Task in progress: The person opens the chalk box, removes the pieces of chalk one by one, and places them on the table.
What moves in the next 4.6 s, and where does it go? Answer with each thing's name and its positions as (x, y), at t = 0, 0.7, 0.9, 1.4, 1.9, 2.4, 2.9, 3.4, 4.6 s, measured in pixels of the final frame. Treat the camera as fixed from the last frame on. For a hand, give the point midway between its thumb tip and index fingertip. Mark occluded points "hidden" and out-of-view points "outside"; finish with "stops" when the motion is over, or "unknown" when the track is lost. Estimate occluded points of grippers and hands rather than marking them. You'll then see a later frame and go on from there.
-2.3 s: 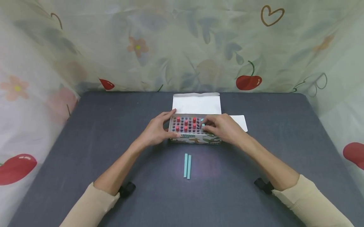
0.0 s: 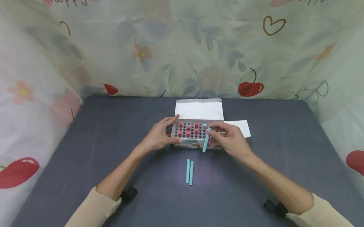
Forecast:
light blue chalk stick: (206, 140) (200, 155) (200, 158) (197, 167) (197, 170) stops
right hand: (206, 131) (200, 144) (199, 147) (196, 155) (197, 158) (197, 160) (197, 160) (197, 161) (201, 144)

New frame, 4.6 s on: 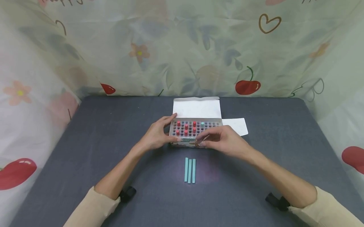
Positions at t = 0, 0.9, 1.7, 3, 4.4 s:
right hand: (199, 142) (204, 122) (203, 124) (203, 122) (209, 118)

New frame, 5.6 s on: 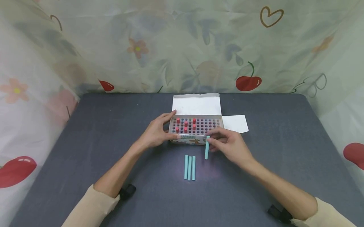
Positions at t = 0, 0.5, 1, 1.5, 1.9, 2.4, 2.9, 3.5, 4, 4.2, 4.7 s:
light blue chalk stick: (207, 148) (202, 157) (200, 165) (199, 167) stops
right hand: (206, 138) (201, 147) (199, 153) (199, 156) (199, 156) (198, 157) (196, 150) (197, 130) (199, 120) (199, 118) (195, 119)

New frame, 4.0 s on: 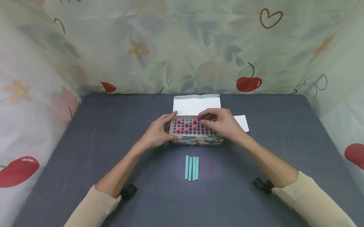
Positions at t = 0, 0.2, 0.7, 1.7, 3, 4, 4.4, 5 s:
red chalk stick: (195, 121) (195, 121) (195, 121) (195, 121) (200, 115) (207, 135) (207, 145) (205, 160)
right hand: (199, 121) (199, 118) (196, 120) (194, 121) (201, 112) (207, 126) (206, 136) (204, 150)

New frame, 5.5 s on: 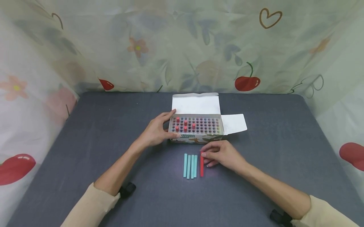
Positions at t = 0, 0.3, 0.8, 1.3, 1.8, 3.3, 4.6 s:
right hand: (201, 153) (200, 153) (201, 154) (201, 153) (201, 146) (195, 123) (192, 127)

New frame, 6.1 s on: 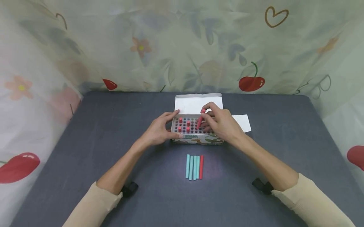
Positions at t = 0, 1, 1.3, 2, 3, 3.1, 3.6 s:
pinkish-red chalk stick: (201, 119) (210, 139) (210, 146) (209, 159) (206, 166) stops
right hand: (200, 115) (208, 131) (208, 137) (207, 150) (205, 155) (205, 155) (204, 152)

